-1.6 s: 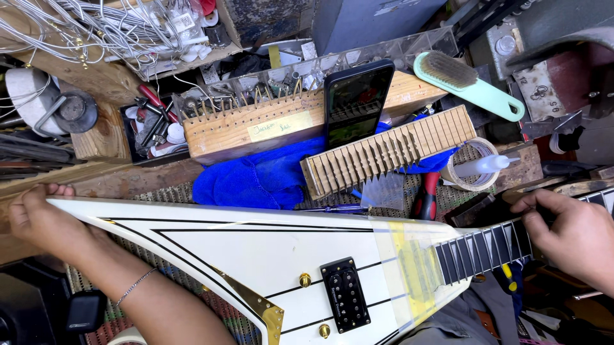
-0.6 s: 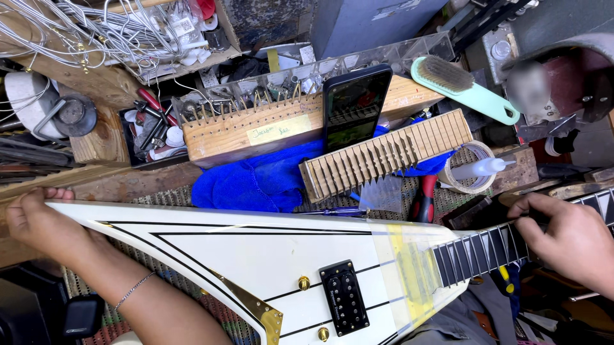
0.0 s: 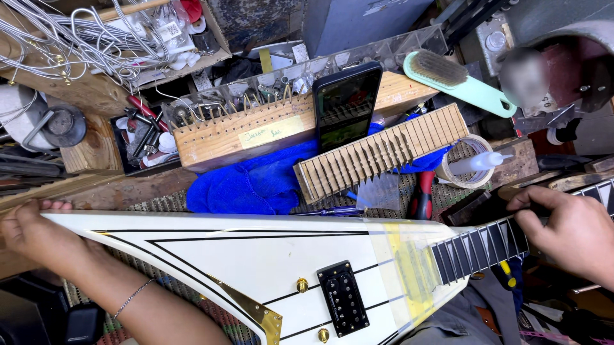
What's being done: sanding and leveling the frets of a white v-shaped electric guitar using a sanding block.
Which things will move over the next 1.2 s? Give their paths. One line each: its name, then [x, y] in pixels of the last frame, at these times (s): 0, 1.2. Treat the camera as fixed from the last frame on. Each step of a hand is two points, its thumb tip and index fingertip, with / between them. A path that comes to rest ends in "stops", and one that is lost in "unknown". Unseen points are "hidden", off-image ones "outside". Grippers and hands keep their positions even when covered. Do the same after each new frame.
right hand: [525, 211]/[514, 211] [529, 198]/[520, 209]

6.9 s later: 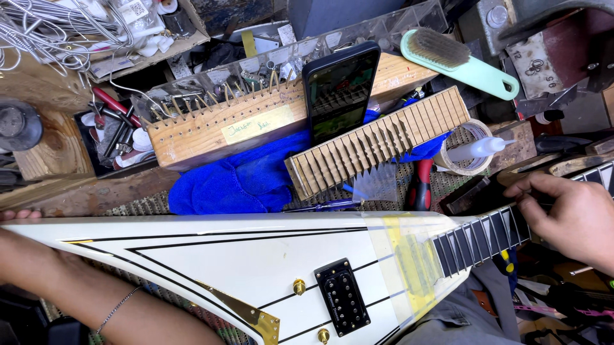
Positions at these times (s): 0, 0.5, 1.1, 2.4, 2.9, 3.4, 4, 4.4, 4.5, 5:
right hand: [527, 200]/[512, 195] [525, 197]/[511, 194] [519, 198]/[517, 206] [524, 188]/[545, 213] [512, 186]/[529, 209] [525, 188]/[534, 214] [526, 185]/[528, 213] stops

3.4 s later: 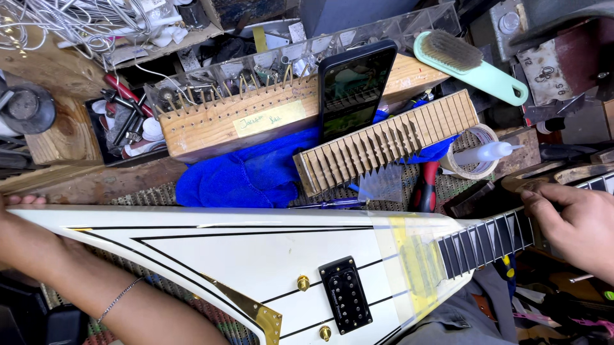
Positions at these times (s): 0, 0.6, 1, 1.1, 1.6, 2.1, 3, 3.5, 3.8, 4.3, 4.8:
left hand: [6, 195]/[16, 204] [3, 204]/[18, 203] outside/[12, 204] outside/[12, 204] [0, 197]/[12, 206] stops

